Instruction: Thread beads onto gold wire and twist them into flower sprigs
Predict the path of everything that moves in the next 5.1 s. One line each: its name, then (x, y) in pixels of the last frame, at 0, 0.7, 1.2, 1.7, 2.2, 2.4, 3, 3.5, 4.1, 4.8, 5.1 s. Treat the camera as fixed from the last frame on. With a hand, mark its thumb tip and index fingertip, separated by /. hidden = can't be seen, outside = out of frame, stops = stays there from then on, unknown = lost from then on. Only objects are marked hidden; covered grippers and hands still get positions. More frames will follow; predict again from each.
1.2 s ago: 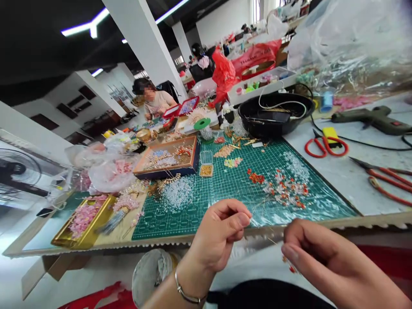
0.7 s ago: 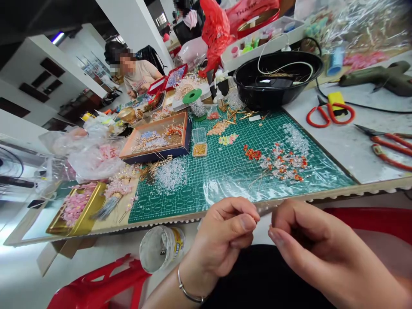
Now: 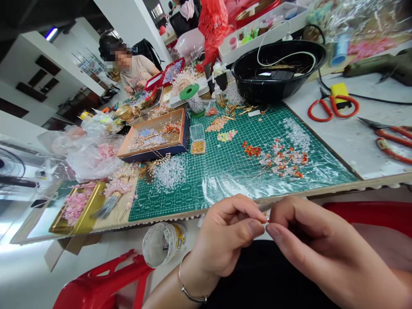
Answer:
orange and clear beaded wire sprig: (267, 219) (256, 231) (248, 240) (226, 230) (229, 238) (229, 239) (234, 242) (234, 245) (241, 241) (264, 250) (266, 248)
left hand: (266, 227)/(261, 225) (254, 248)/(255, 252) (288, 263)/(274, 253) (253, 232)/(255, 229) (252, 251)/(231, 226) (251, 249)/(233, 229) (252, 254)/(242, 236) (252, 256)/(246, 244) (259, 257)/(247, 228) (267, 263)/(260, 227) (268, 260)/(263, 226)
right hand: (272, 224)/(287, 249) (259, 241)/(269, 262) unknown

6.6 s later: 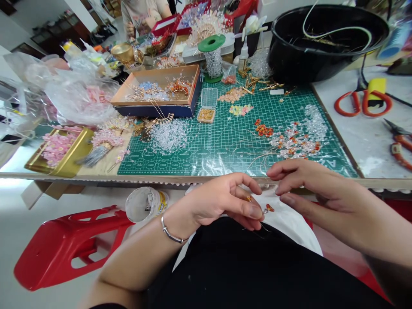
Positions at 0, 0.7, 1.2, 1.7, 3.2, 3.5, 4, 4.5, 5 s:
orange and clear beaded wire sprig: (263, 208) (254, 174) (232, 161) (236, 165) (257, 192) (257, 198) (251, 186) (258, 210) (263, 193)
left hand: (268, 217)/(258, 194) (263, 180)/(243, 168) (238, 167)/(221, 159) (242, 172)/(218, 162) (260, 197)/(249, 181) (267, 207)/(249, 188) (260, 191)/(242, 180) (260, 225)/(255, 201) (268, 207)/(257, 176)
right hand: (281, 198)/(275, 199) (254, 196)/(255, 200) (270, 222)/(260, 199) (249, 199)/(242, 199) (265, 196)/(260, 191) (259, 197)/(257, 199) (270, 202)/(266, 205) (261, 218)/(266, 229) (264, 205)/(264, 212)

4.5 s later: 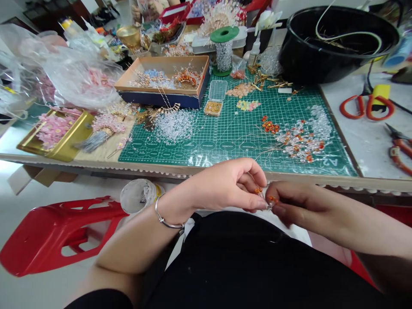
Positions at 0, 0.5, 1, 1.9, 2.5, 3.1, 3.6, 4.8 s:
orange and clear beaded wire sprig: (267, 198) (272, 183) (278, 183) (286, 194) (278, 194) (279, 191) (277, 190) (284, 197)
left hand: (271, 211)/(265, 189) (280, 194)/(268, 166) (290, 199)/(277, 201) (293, 210)/(275, 205) (276, 197)/(268, 198) (273, 196)/(267, 197) (280, 193)/(269, 195) (288, 207)/(276, 194)
right hand: (269, 206)/(272, 218) (272, 194)/(270, 202) (280, 194)/(277, 195) (281, 208)/(280, 202) (273, 198)/(272, 199) (270, 200)/(273, 197) (276, 190)/(276, 201) (288, 193)/(286, 208)

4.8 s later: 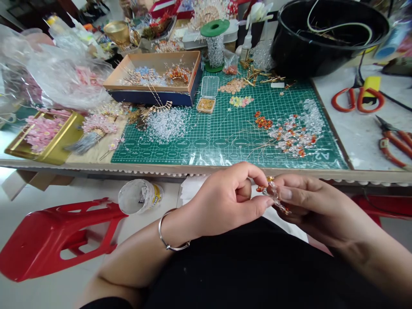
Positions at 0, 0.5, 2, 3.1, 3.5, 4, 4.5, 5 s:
orange and clear beaded wire sprig: (273, 194) (272, 188) (286, 171) (281, 184) (280, 188) (282, 208) (273, 204) (271, 214)
left hand: (276, 204)/(266, 191) (271, 202)/(265, 192) (271, 193)/(278, 194) (279, 194)/(271, 204) (261, 198)/(274, 206) (262, 206)/(259, 206) (275, 211)/(272, 198) (285, 223)/(269, 208)
right hand: (276, 189)/(276, 204) (273, 202)/(270, 200) (277, 184)/(272, 186) (266, 208)/(279, 220) (274, 200)/(272, 208) (286, 218)/(278, 215) (269, 215)/(273, 220) (274, 209)/(281, 218)

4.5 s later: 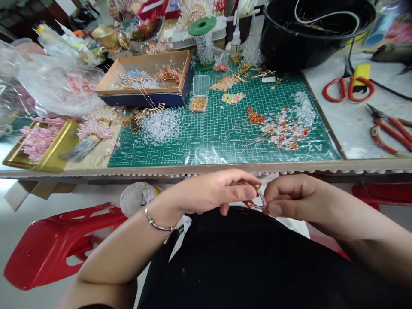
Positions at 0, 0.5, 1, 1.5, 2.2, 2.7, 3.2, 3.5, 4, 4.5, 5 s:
orange and clear beaded wire sprig: (258, 199) (257, 207) (257, 181) (263, 195) (219, 149) (219, 142) (202, 131) stops
left hand: (265, 206)/(264, 193) (274, 216)/(260, 203) (262, 186)/(243, 177) (280, 208)/(261, 200) (221, 150)/(218, 152) (216, 140)/(213, 136) (173, 129)/(176, 135) (181, 132)/(183, 139) (134, 97)/(138, 98) (100, 64)/(105, 69) (120, 51)/(120, 56)
right hand: (260, 210)/(266, 214) (266, 204)/(275, 213) (264, 194)/(264, 195) (261, 186)/(264, 193) (254, 185)/(248, 193) (255, 166)/(251, 170) (179, 103)/(186, 111) (169, 84)/(173, 86) (183, 131)/(180, 127) (174, 85)/(177, 89) (182, 72)/(185, 81)

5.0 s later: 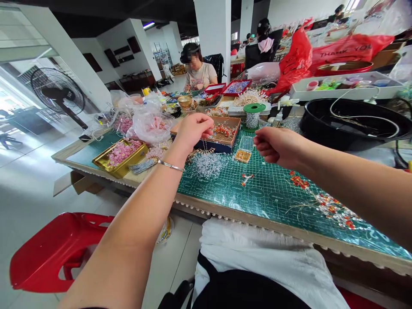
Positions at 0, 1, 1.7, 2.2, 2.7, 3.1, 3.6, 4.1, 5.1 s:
thin wire with clear beads: hidden (278, 231) (283, 236) (305, 259) (305, 255) (306, 251) (308, 247) (322, 262) (298, 247)
left hand: (213, 122)/(212, 124) (258, 192)/(254, 196) (278, 242)/(290, 229) (285, 254)/(292, 263) (296, 254)/(299, 265) (296, 248)/(302, 256) (295, 245)/(302, 249) (287, 245)/(294, 257) (287, 249)/(296, 238)
right hand: (246, 138)/(243, 141) (288, 235)/(278, 243) (283, 244)/(286, 266) (306, 246)/(305, 276) (304, 251)/(317, 284) (311, 247)/(318, 273) (314, 246)/(315, 266) (316, 244)/(317, 277) (300, 242)/(309, 266)

